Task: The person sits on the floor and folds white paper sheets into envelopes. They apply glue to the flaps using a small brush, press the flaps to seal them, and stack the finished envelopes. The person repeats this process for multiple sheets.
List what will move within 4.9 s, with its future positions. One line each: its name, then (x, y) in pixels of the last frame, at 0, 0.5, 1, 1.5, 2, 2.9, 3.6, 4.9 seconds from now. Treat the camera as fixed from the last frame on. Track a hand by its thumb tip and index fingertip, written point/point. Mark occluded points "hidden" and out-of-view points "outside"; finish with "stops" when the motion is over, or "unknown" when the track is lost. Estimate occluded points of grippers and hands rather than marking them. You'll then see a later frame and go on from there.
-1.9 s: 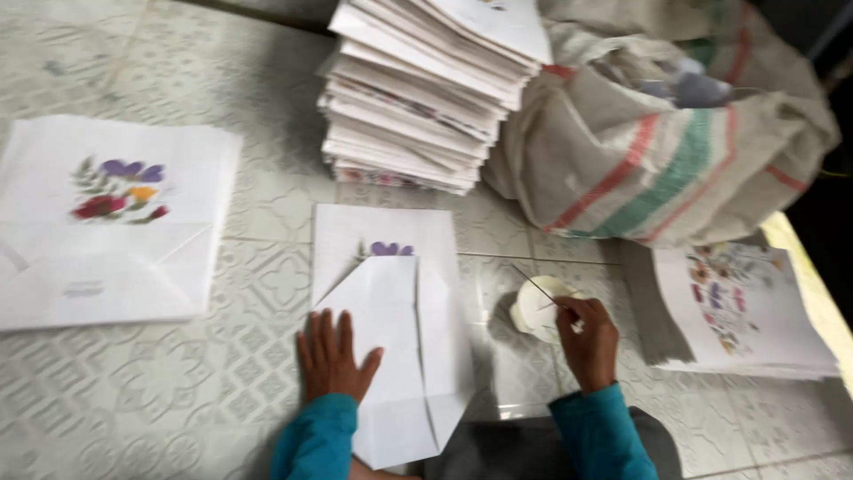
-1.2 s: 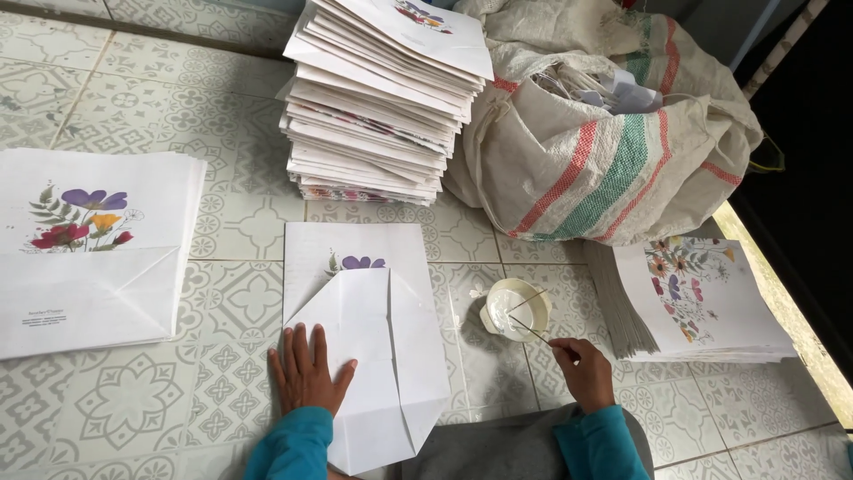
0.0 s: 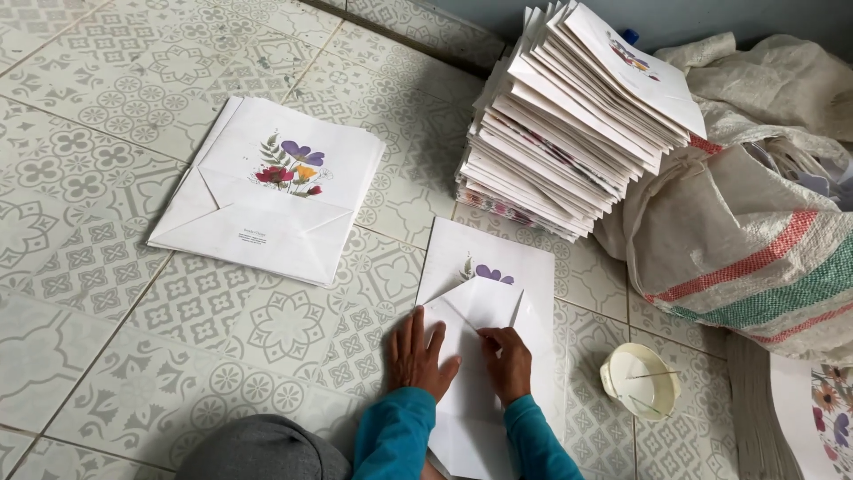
thin glue brush stick: (462, 316) (474, 307) (477, 308) (476, 307) (538, 315) (561, 445) (662, 413) (592, 459)
left hand: (457, 358)/(439, 323) (456, 358)/(439, 324) (456, 358)/(439, 325) (456, 358)/(439, 324) (455, 352)/(437, 319) (508, 448)/(515, 410) stops
right hand: (484, 342)/(480, 333) (488, 336)/(486, 327) (490, 339)/(490, 331) (487, 340)/(487, 330) (548, 354)/(548, 338) (590, 464)/(580, 459) (681, 437)/(674, 423) (611, 474)/(602, 460)

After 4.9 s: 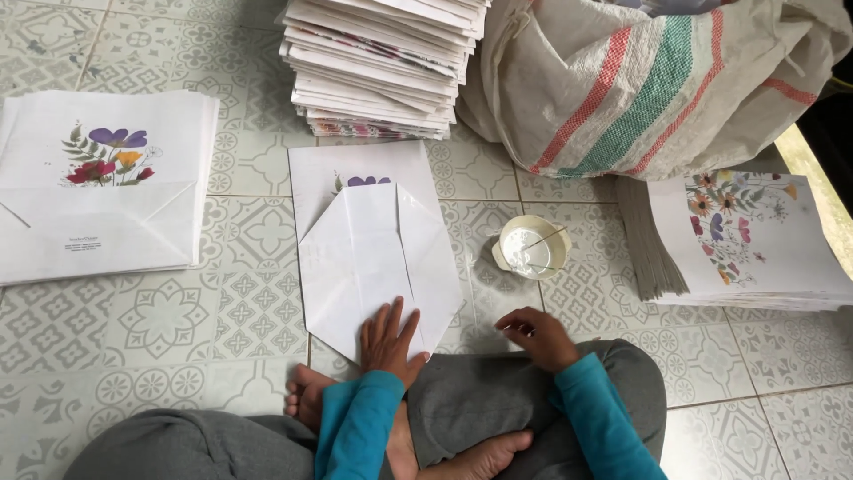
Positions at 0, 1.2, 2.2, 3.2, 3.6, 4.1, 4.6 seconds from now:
thin glue brush stick: (493, 328) (475, 318) (448, 298) (337, 316) (371, 335) (382, 323) (537, 274)
left hand: (425, 353)/(416, 312) (427, 355)/(416, 313) (374, 332)/(367, 295) (319, 342)/(303, 308) (321, 342)/(306, 308) (319, 344)/(304, 310) (359, 364)/(338, 351)
right hand: (510, 333)/(501, 325) (502, 334)/(495, 332) (472, 308)/(466, 303) (360, 296)/(356, 300) (385, 308)/(385, 311) (403, 301)/(402, 304) (565, 278)/(556, 273)

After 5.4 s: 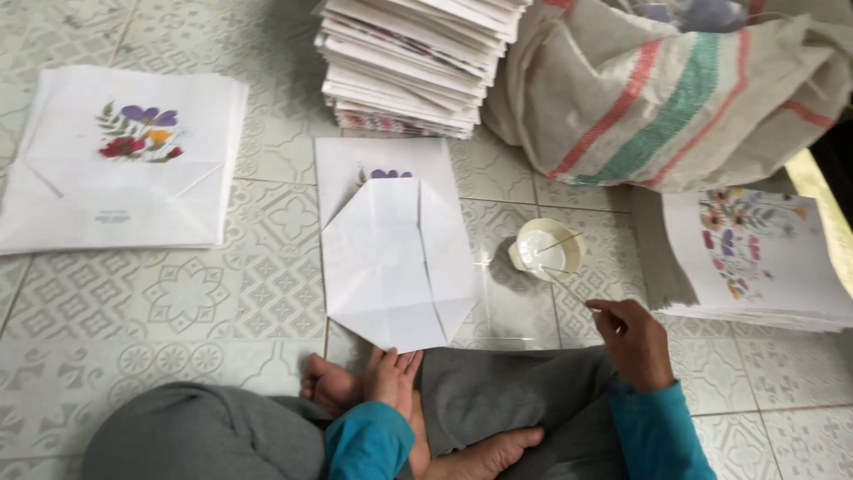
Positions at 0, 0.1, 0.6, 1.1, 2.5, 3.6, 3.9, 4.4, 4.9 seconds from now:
white floral paper bag: (395, 244) (397, 243) (397, 246) (397, 246) (401, 245) (406, 251) (407, 230) (401, 231) (401, 236)
thin glue brush stick: (574, 295) (534, 314) (443, 361) (443, 360) (443, 372) (578, 279) stops
left hand: (397, 351)/(396, 330) (400, 352)/(402, 331) (405, 356)/(407, 331) (405, 355)/(407, 336) (405, 356)/(407, 344) (382, 254)/(358, 206) (382, 260)/(379, 265) (388, 268)/(382, 235) (390, 265)/(376, 234)
right hand: (597, 321)/(588, 306) (558, 344)/(547, 328) (473, 390)/(464, 374) (468, 390)/(460, 375) (463, 402)/(455, 386) (461, 386)/(453, 357) (425, 322)/(421, 288) (407, 268)/(404, 233) (427, 249)/(435, 217)

